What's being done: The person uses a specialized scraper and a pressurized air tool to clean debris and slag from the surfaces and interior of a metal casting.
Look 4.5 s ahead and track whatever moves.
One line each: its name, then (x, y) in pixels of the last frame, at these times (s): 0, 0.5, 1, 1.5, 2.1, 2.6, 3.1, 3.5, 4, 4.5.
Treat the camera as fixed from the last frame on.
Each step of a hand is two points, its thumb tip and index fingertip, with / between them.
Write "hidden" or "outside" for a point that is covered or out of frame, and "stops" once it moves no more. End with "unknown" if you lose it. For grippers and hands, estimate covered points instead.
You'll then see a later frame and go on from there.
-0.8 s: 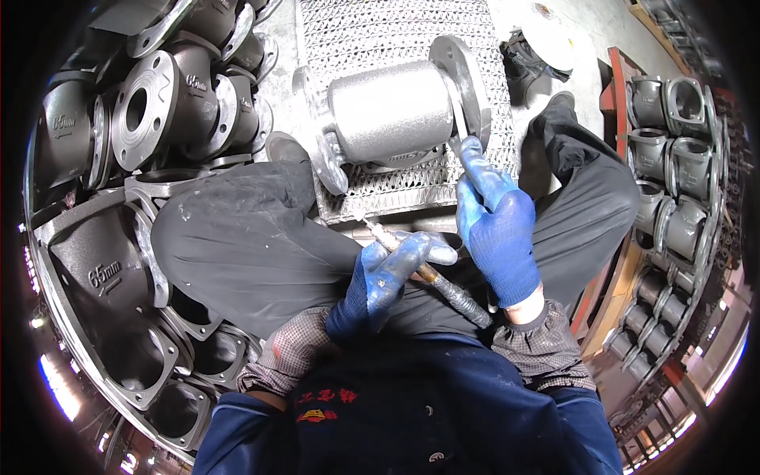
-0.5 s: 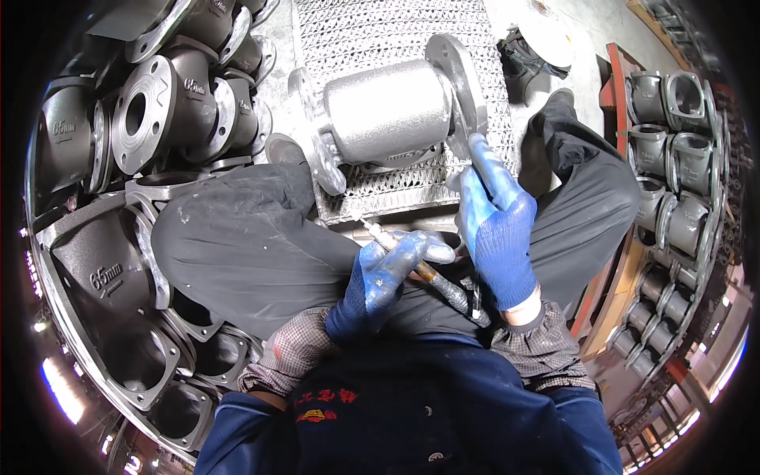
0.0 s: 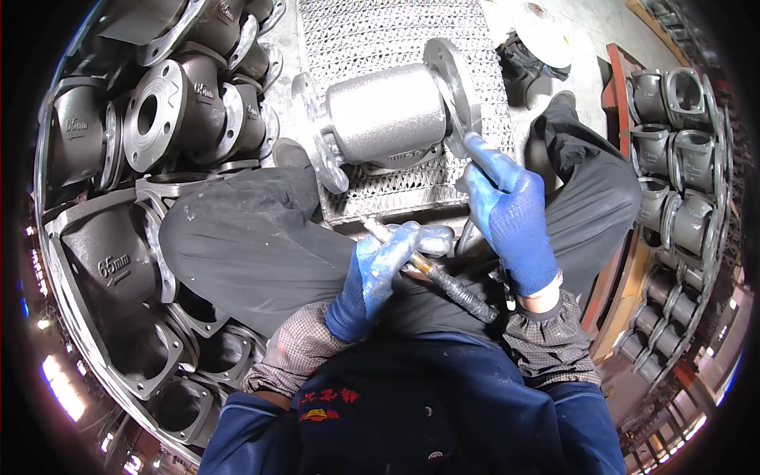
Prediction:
grey flanged metal valve casting: (386, 115) (386, 115) (391, 116) (364, 112) (393, 113) (410, 117) (385, 118) (388, 113) (390, 126) (385, 114)
long flat metal scraper: (457, 122) (446, 204) (589, 122) (576, 111) (581, 67) (569, 76) (502, 75) (489, 56) (480, 156) (481, 30)
pneumatic air tool with ribbed hose: (410, 255) (405, 202) (573, 123) (560, 118) (567, 80) (555, 93) (487, 119) (490, 131) (492, 95) (484, 90)
left hand: (415, 246)/(428, 233) (410, 189)/(418, 167) (444, 81)/(434, 84) (428, 143)/(424, 122) (384, 52)/(411, 43) (379, 143)/(384, 123) (273, 112)/(306, 104) (287, 75)/(315, 77) (287, 58)/(311, 49) (287, 41)/(310, 42)
right hand: (474, 165)/(471, 144) (441, 215)/(437, 176) (583, 135)/(557, 109) (567, 129)/(544, 102) (565, 81)/(536, 78) (558, 89)/(526, 80) (479, 92)/(472, 88) (474, 73)/(457, 71) (463, 50)/(440, 50) (463, 41)/(444, 47)

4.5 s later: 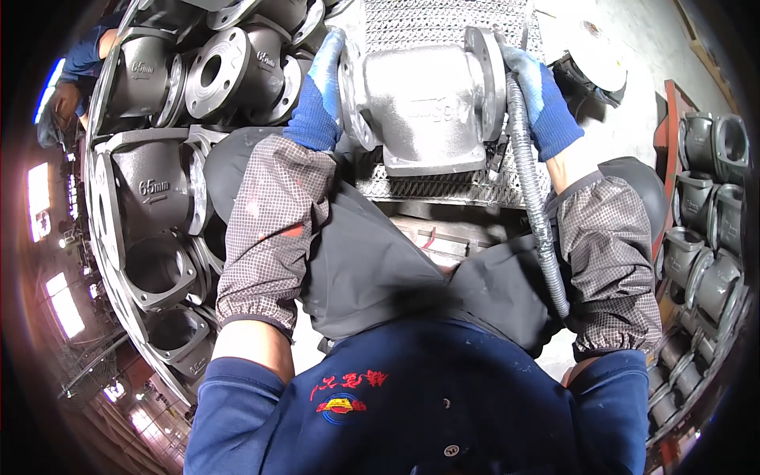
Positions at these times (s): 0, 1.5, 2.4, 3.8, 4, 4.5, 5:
grey flanged metal valve casting: (423, 104) (413, 85) (445, 90) (508, 103) (501, 106) (472, 109) (418, 127)
long flat metal scraper: (524, 38) (580, 48) (622, 141) (627, 134) (613, 109) (587, 74) (504, 53)
pneumatic air tool with ribbed hose: (514, 93) (536, 65) (589, 146) (550, 220) stops
left hand: (340, 26)/(364, 31) (281, 58)/(314, 57) (372, 30)/(377, 26) (506, 177)/(549, 133) (439, 25)/(442, 8) (425, 15)/(442, 36) (351, 53)/(376, 56)
right hand: (505, 46)/(489, 50) (550, 56)/(529, 57) (611, 137)/(590, 139) (620, 120)/(592, 115) (603, 97)/(573, 97) (558, 72)/(543, 75) (467, 67)/(454, 73)

